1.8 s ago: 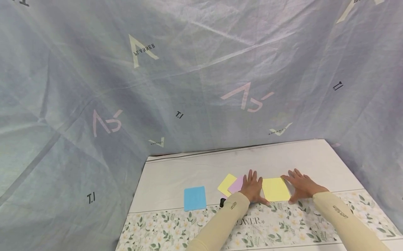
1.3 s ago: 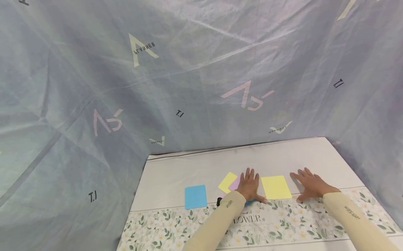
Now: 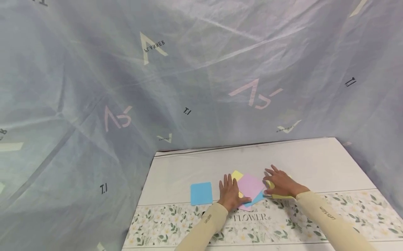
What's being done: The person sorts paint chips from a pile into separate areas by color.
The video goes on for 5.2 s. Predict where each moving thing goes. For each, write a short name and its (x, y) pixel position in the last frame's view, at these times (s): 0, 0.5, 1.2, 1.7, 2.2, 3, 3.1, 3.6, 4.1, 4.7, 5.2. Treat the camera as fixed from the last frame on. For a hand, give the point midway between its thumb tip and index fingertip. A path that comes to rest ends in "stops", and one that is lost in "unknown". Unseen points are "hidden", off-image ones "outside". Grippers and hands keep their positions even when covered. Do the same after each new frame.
pink paint chip: (251, 188) (251, 188) (251, 188) (242, 184) (242, 185) (243, 186) (243, 186) (242, 186) (246, 188) (255, 193) (263, 202)
right hand: (266, 187) (261, 190) (256, 181) (255, 183) (254, 185) (254, 184) (254, 184) (254, 184) (258, 187) (268, 192) (275, 201)

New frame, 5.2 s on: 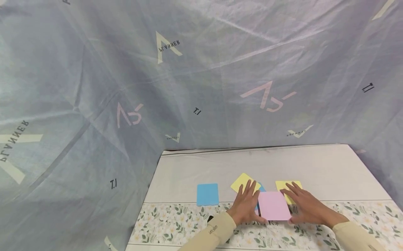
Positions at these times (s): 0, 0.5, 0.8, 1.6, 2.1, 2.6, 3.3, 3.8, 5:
pink paint chip: (274, 206) (279, 216) (282, 221) (287, 230) stops
right hand: (284, 206) (291, 215) (293, 222) (297, 230) (298, 231) (299, 231) (316, 223) (299, 198) (263, 190)

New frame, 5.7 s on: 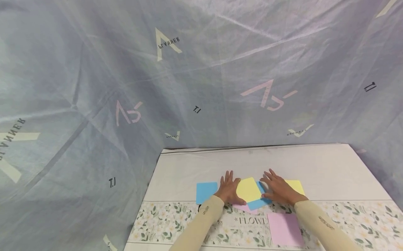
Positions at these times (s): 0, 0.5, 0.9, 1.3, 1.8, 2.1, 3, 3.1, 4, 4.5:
yellow paint chip: (248, 190) (247, 190) (247, 190) (248, 191) (248, 190) (248, 191) (252, 188) (253, 188) (271, 185) (277, 186)
left hand: (244, 191) (239, 191) (240, 192) (240, 192) (240, 192) (239, 193) (243, 190) (244, 190) (261, 187) (267, 188)
right hand: (262, 189) (258, 187) (257, 189) (257, 191) (257, 190) (257, 190) (261, 188) (263, 188) (281, 187) (288, 189)

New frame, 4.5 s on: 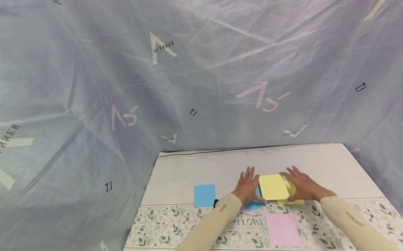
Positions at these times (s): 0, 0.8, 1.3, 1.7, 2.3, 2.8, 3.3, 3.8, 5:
yellow paint chip: (274, 187) (282, 188) (287, 189) (290, 189) (291, 189) (290, 190) (291, 186) stops
right hand: (285, 189) (293, 190) (298, 192) (300, 193) (300, 194) (300, 194) (302, 194) (318, 194) (262, 193)

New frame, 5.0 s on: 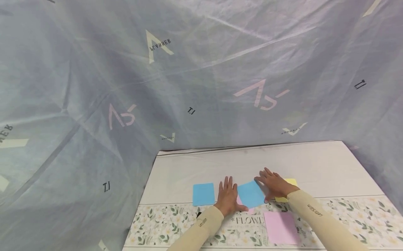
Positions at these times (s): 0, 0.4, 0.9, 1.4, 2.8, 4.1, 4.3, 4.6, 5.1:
blue paint chip: (251, 195) (250, 195) (250, 195) (250, 196) (249, 196) (235, 191) (230, 191) (222, 190) (214, 190)
right hand: (261, 191) (260, 192) (260, 192) (260, 193) (260, 193) (246, 188) (242, 188) (233, 188) (225, 189)

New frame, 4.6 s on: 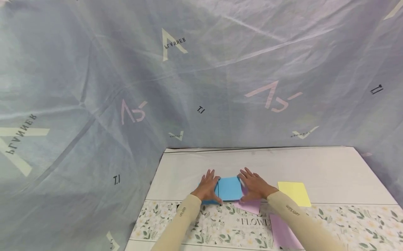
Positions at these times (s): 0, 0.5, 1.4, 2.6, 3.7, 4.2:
blue paint chip: (230, 189) (222, 189) (212, 191) (209, 193) stops
left hand: (222, 190) (214, 191) (205, 192) (201, 193) (192, 192) (190, 184)
right hand: (240, 188) (231, 189) (222, 191) (218, 192) (227, 189) (243, 185)

